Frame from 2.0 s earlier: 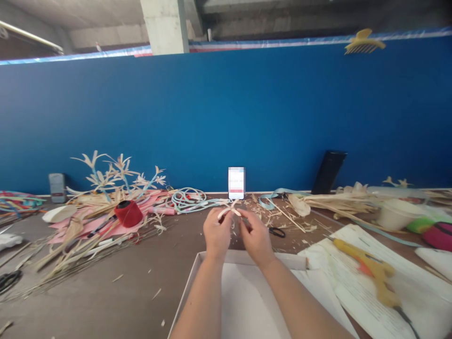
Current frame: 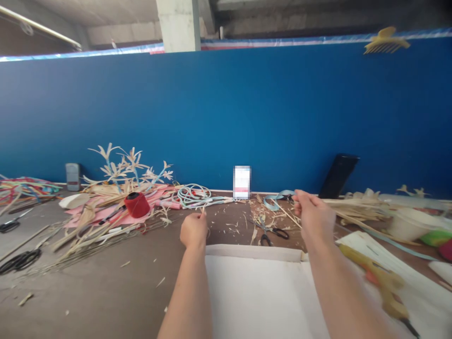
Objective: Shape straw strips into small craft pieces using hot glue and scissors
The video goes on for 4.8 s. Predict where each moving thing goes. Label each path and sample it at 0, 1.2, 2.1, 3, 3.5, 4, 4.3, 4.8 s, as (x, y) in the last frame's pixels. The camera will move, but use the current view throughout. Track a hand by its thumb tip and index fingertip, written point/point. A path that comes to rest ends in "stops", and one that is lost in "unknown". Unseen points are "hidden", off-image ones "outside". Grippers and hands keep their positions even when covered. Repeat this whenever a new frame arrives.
small folded straw strip piece: (203, 212) (211, 209) (245, 219) (232, 214) (243, 213) (248, 214) (248, 216) (248, 218)
left hand: (205, 213)/(206, 217) (212, 208)/(211, 211) (245, 219)/(243, 224) (238, 213)/(240, 214) (240, 217)/(246, 211) (244, 223)/(250, 209) (236, 212)/(235, 201) (253, 219)/(252, 220)
right hand: (297, 191)/(296, 192) (271, 207)/(265, 204) (261, 217)/(253, 212) (235, 217)/(235, 214) (250, 209)/(247, 216) (251, 212)/(252, 219) (261, 209)/(260, 210) (253, 214)/(250, 214)

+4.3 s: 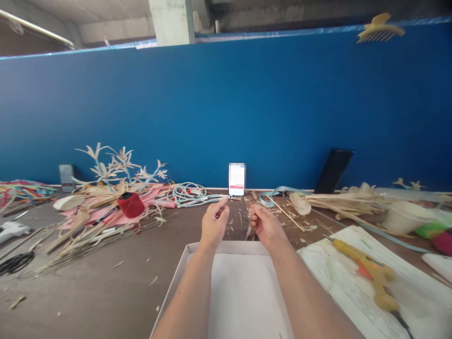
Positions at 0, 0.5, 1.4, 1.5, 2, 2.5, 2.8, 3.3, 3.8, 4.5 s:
left hand: (228, 209)/(228, 198) (244, 216)/(245, 216) (237, 214)/(237, 220) (239, 213)/(236, 223) (241, 212)/(243, 215) (240, 218)/(247, 212) (238, 225)/(249, 208) (246, 231)/(252, 206) (226, 215)/(230, 201) (255, 230)/(255, 230)
right hand: (253, 205)/(252, 206) (245, 211)/(242, 211) (237, 213)/(234, 211) (238, 212)/(236, 211) (249, 206)/(248, 206) (246, 208)/(244, 207) (248, 206)/(251, 207) (252, 203)/(254, 208) (251, 205)/(254, 202) (243, 209)/(243, 202)

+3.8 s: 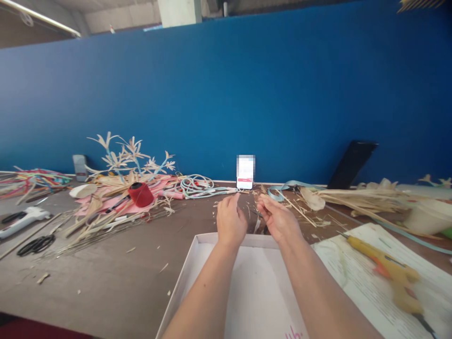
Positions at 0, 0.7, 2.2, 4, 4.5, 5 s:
small folded straw strip piece: hidden hidden (236, 195) (246, 204) (232, 196) (234, 197)
broad dried corn husk: (313, 199) (313, 199) (313, 199) (313, 199) (305, 194) (299, 160)
light blue ribbon: (282, 190) (282, 190) (282, 190) (282, 190) (282, 190) (298, 154)
left hand: (236, 208)/(239, 193) (267, 224)/(267, 224) (238, 197)/(242, 198) (244, 200)/(249, 206) (231, 196)/(235, 197) (233, 197)/(237, 198)
right hand: (262, 199)/(264, 195) (255, 201)/(254, 195) (282, 189)/(282, 185) (290, 247)/(280, 228) (304, 192)/(312, 190) (307, 164)/(315, 160)

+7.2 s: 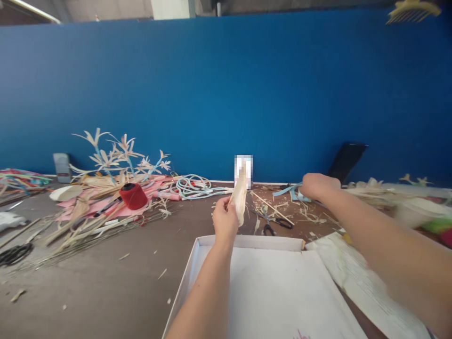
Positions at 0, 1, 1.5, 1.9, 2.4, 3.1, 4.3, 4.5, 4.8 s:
broad dried corn husk: (240, 194) (214, 186) (211, 186) (215, 187) (222, 191) (235, 189) (246, 186) stops
light blue ribbon: (293, 193) (274, 186) (279, 189) (287, 185) (283, 185) (291, 193) stops
black-handled scissors: (272, 222) (281, 197) (284, 190) (291, 183) (293, 193) (297, 212) (298, 201) (307, 195) (304, 204)
left hand: (231, 203)/(232, 199) (214, 199)/(206, 192) (211, 198)/(203, 192) (215, 199)/(207, 193) (222, 199)/(219, 195) (232, 198)/(234, 200) (244, 196)/(248, 199) stops
right hand: (295, 183)/(297, 181) (281, 196)/(277, 194) (287, 187)/(285, 190) (293, 175)/(289, 181) (298, 186)/(296, 188) (298, 204)/(288, 211) (308, 193)/(310, 197) (308, 191)/(310, 193) (307, 195)/(303, 199)

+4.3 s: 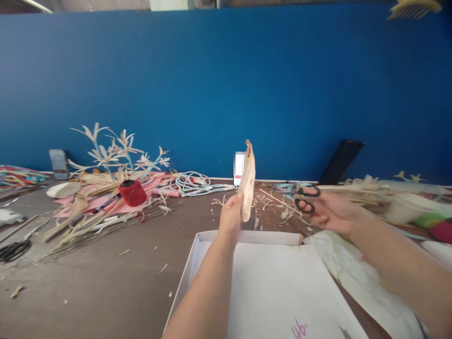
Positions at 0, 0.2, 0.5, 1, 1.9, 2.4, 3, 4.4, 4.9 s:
broad dried corn husk: (247, 183) (249, 182) (248, 183) (272, 189) (267, 189) (241, 181) (244, 181) (269, 196) (221, 175)
light blue ribbon: (293, 190) (292, 190) (293, 189) (302, 193) (299, 196) (296, 195) (312, 193) stops
black-handled scissors: (299, 197) (308, 191) (307, 200) (286, 206) (269, 218) (250, 204) (252, 206) (281, 196) (264, 209)
left hand: (245, 193)/(248, 196) (245, 192)/(248, 196) (245, 192)/(250, 197) (265, 201)/(273, 206) (262, 203)/(264, 213) (245, 196)/(242, 202) (245, 196)/(244, 204) (262, 212)/(257, 218) (231, 193)/(229, 197)
right hand: (308, 190)/(310, 194) (308, 188)/(310, 190) (307, 192)/(302, 196) (286, 202)/(281, 203) (267, 220)/(274, 225) (294, 186)/(294, 189) (257, 189)/(250, 185) (271, 198)/(272, 193) (258, 204)/(255, 205)

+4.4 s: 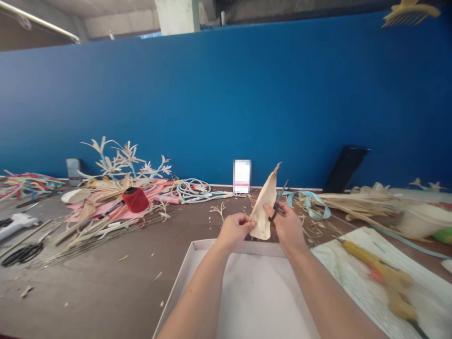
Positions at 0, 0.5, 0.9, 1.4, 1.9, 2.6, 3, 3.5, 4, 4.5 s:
broad dried corn husk: (265, 204) (217, 184) (210, 186) (212, 188) (212, 188) (245, 189) (241, 187) (235, 187) (249, 187) (249, 189)
black-handled scissors: (278, 204) (259, 218) (247, 225) (248, 224) (249, 224) (269, 211) (265, 213) (256, 218) (259, 219) (260, 216)
left hand: (257, 221)/(253, 228) (226, 201)/(225, 205) (222, 201)/(221, 205) (225, 202)/(224, 206) (225, 201)/(223, 205) (248, 210)/(246, 212) (249, 211)/(251, 210) (238, 210)/(239, 212) (237, 209)/(241, 210) (235, 207)/(237, 208)
right hand: (267, 206)/(269, 201) (252, 213)/(250, 214) (241, 233)/(241, 220) (242, 228)/(242, 218) (241, 224)/(241, 219) (257, 212)/(258, 206) (255, 213)/(255, 207) (247, 222)/(247, 212) (251, 222)/(250, 212) (253, 220)/(251, 213)

